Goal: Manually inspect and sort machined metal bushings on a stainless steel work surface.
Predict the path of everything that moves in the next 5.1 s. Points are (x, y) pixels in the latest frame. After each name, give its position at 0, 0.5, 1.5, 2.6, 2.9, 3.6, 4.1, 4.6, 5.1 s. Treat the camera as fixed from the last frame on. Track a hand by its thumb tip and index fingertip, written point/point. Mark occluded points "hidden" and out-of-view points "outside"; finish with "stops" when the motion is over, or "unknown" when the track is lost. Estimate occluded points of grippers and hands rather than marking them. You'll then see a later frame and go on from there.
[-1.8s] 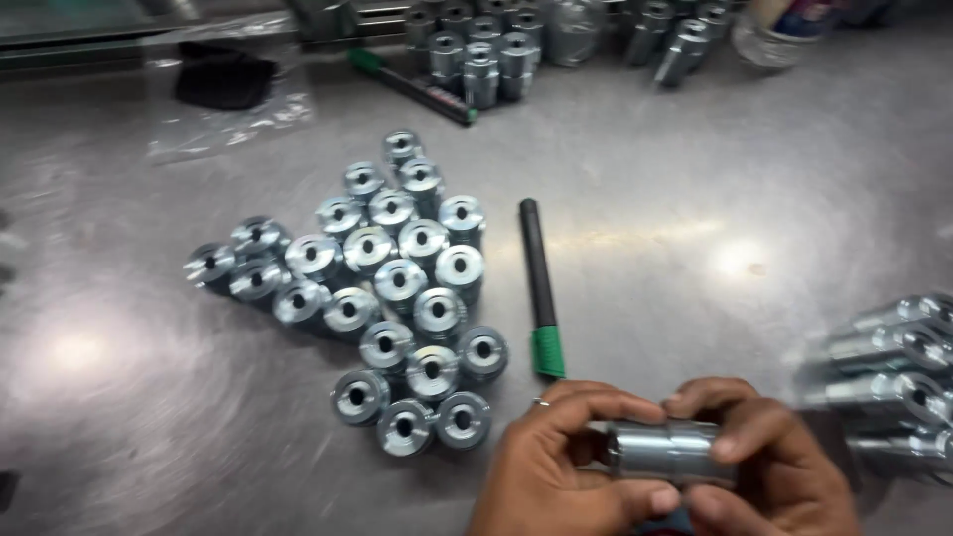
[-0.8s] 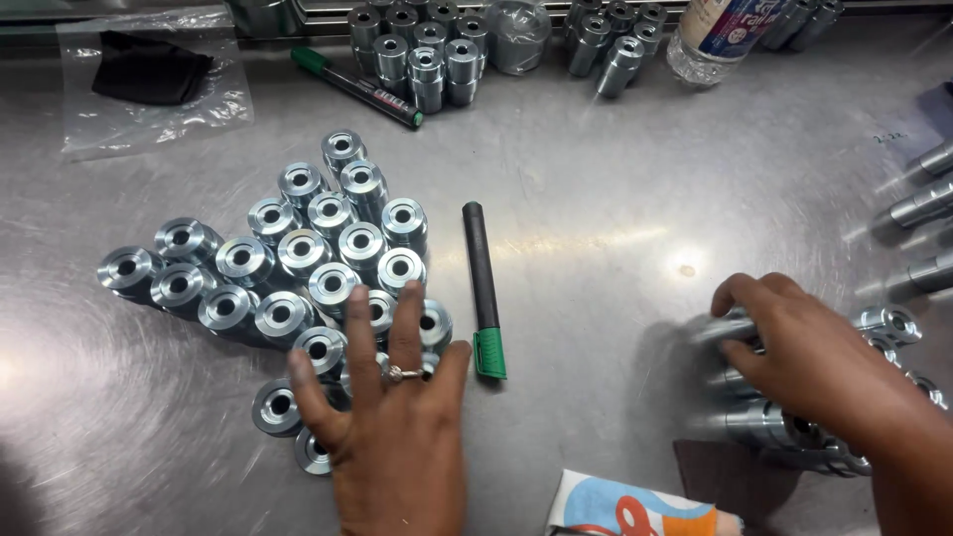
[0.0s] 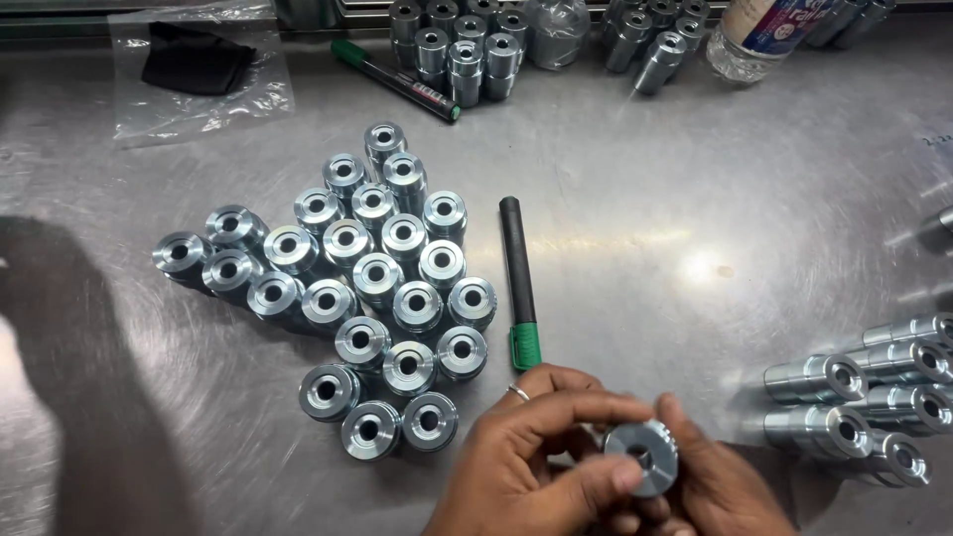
machined steel bushing: (462, 353) (462, 353) (462, 353) (462, 353) (462, 353) (462, 353) (462, 353) (462, 353) (436, 345)
machined steel bushing: (640, 457) (665, 474) (473, 394) stops
machined steel bushing: (815, 380) (815, 380) (586, 474) (650, 467) (620, 506) (516, 381) (516, 381) (516, 381) (508, 363)
machined steel bushing: (817, 432) (817, 432) (817, 432) (817, 432) (817, 432) (572, 469) (649, 435) (632, 472) hidden
machined steel bushing: (890, 459) (890, 459) (890, 459) (890, 459) (890, 459) (890, 459) (890, 459) (890, 459) (823, 438)
left hand: (637, 470)/(637, 425) (643, 512)/(638, 435) (630, 495)/(604, 427) (629, 504)/(629, 431) (636, 503)/(620, 455) (596, 481)/(579, 435) (620, 479)/(615, 409) (629, 502)/(623, 406) (541, 421)/(548, 350)
right hand: (677, 407)/(633, 471) (662, 508)/(670, 432) (614, 445)/(573, 425) (703, 497)/(662, 416) (755, 465)/(758, 369) (599, 407)/(540, 445) (660, 481)/(669, 413) (657, 510)/(677, 410) (797, 462)/(815, 415)

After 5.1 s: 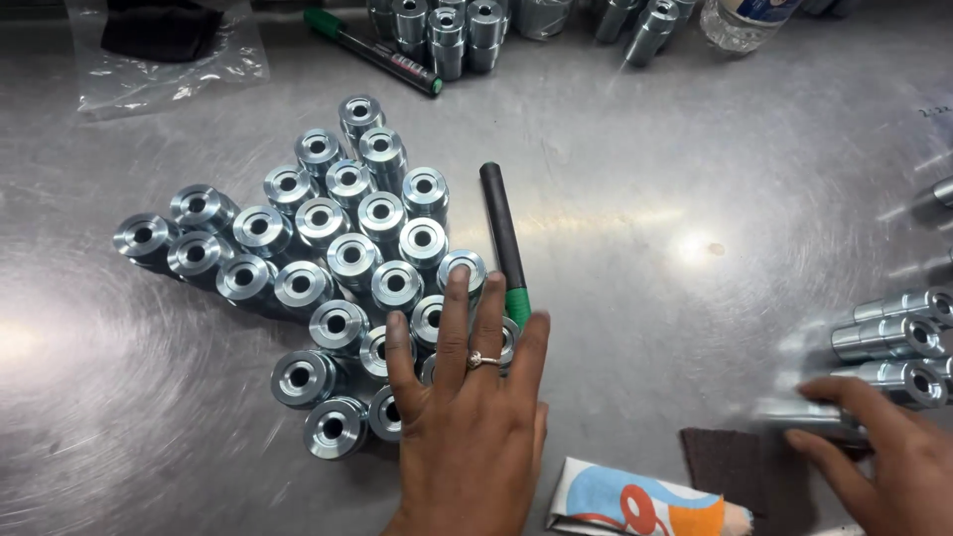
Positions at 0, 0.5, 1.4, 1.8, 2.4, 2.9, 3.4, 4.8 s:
machined steel bushing: (505, 341) (505, 343) (504, 346) (504, 346) (509, 321) (501, 314) stops
machined steel bushing: (816, 418) (621, 440) (644, 450) (595, 413) (543, 373) (530, 372) (523, 363) (523, 363)
machined steel bushing: (890, 381) (890, 381) (890, 381) (890, 381) (777, 353) (777, 384) (744, 416) hidden
left hand: (538, 399)/(545, 327) (603, 436)/(600, 379) (630, 500)/(634, 420) (600, 463)/(604, 447) (503, 401)/(542, 331) (557, 434)/(582, 395) (614, 453)/(622, 408) (607, 483)/(594, 458)
right hand: (789, 442)/(808, 397) (643, 382)/(589, 415) (684, 490)/(670, 408) (771, 390)/(806, 331) (779, 364)/(756, 315) (807, 422)/(764, 366) (748, 405)/(726, 373) (827, 320)/(892, 283)

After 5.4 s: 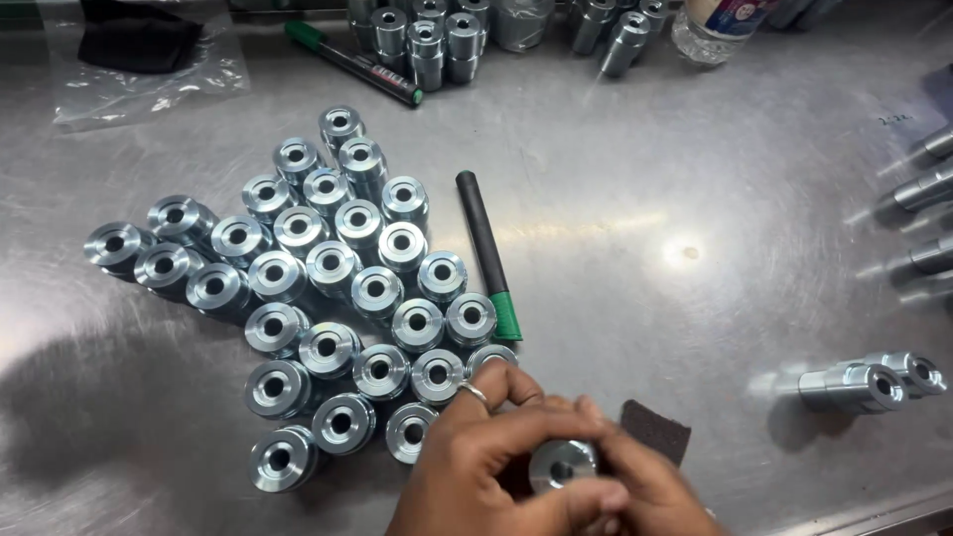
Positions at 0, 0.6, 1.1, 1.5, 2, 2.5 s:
machined steel bushing: (564, 467) (582, 438) (617, 465) (528, 469) (426, 474) (333, 479)
machined steel bushing: (849, 389) (849, 389) (849, 389) (849, 389) (761, 387) (574, 489)
left hand: (605, 483)/(588, 418) (590, 484)/(582, 404) (607, 485)/(620, 416) (577, 461)/(569, 378) (484, 399)/(447, 284) (583, 453)/(586, 426)
right hand: (610, 403)/(561, 424) (622, 459)/(618, 405) (610, 496)/(636, 421) unknown

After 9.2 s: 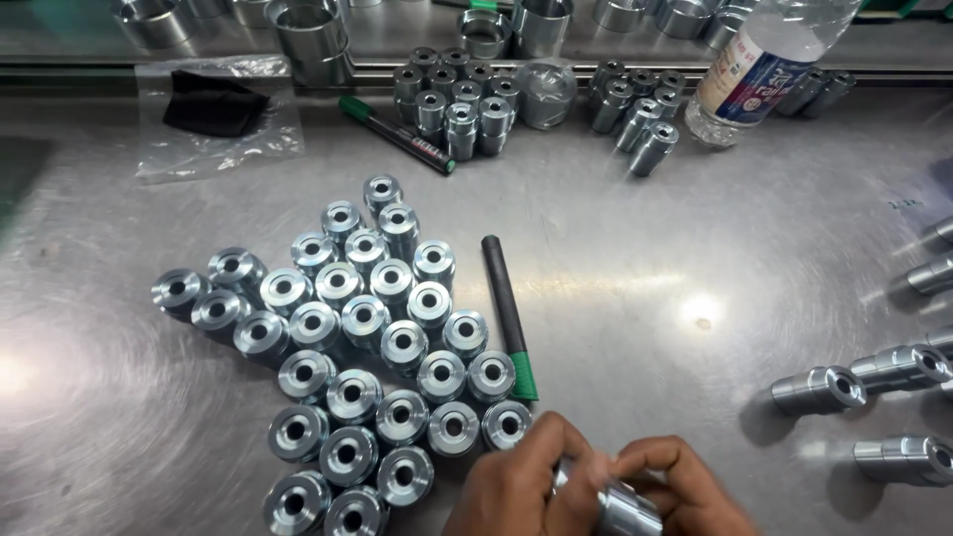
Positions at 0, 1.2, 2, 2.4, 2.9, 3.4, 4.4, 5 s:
machined steel bushing: (610, 503) (537, 449) (537, 460) (519, 449) (540, 475) (539, 484) (508, 458) (510, 477)
dark brown abrasive pad: hidden (536, 458) (537, 479) (543, 466) (548, 474) (565, 474) (519, 500) outside
left hand: (598, 457)/(574, 473) (511, 404)/(505, 407) (508, 391)/(503, 406) (504, 381)/(507, 410) (518, 404)/(509, 421) (493, 421)/(505, 424) (473, 394)/(492, 413) (469, 416)/(490, 444)
right hand: (647, 487)/(640, 447) (548, 394)/(531, 392) (550, 406)/(524, 390) (549, 419)/(551, 374) (555, 404)/(531, 383) (563, 409)/(535, 403) (520, 454)/(521, 386) (523, 475)/(536, 401)

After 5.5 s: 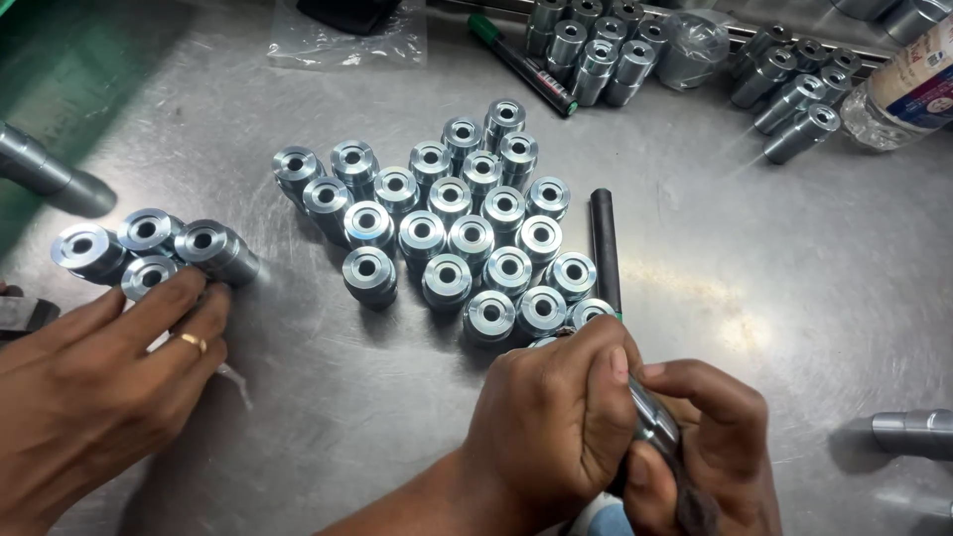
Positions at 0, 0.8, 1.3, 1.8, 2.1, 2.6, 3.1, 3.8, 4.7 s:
machined steel bushing: (541, 310) (541, 310) (541, 310) (541, 310) (541, 310) (552, 310) (486, 275) stops
machined steel bushing: (488, 317) (488, 317) (488, 317) (488, 317) (488, 317) (501, 307) (440, 256) stops
machined steel bushing: (591, 314) (591, 314) (591, 314) (591, 314) (591, 314) (599, 301) (570, 264) stops
machined steel bushing: hidden (587, 346) (587, 346) (587, 346) (587, 346) (533, 356) (443, 312) stops
machined steel bushing: hidden (641, 368) (641, 368) (641, 368) (641, 368) (563, 407) (422, 367) (422, 367) hidden
machined steel bushing: (652, 420) (728, 505) (697, 494) (748, 421) (577, 344) (579, 360) (503, 330) stops
machined steel bushing: (913, 433) (913, 433) (913, 433) (913, 433) (913, 433) (916, 446) (688, 477) (693, 464) (611, 424)
dark brown abrasive pad: (688, 499) outside stops
black marker with green cap: (605, 258) (605, 258) (605, 258) (605, 258) (605, 258) (645, 206) (641, 198) stops
left hand: (624, 352)/(624, 386) (707, 483)/(682, 467) (666, 417)/(663, 446) unknown
right hand: (637, 440)/(662, 373) (772, 478)/(763, 448) (704, 515)/(714, 463) (693, 435)/(731, 399) (586, 401)/(601, 314) (892, 454)/(932, 437) (765, 428)/(687, 446) (729, 503)/(748, 437) (921, 510)/(947, 505)

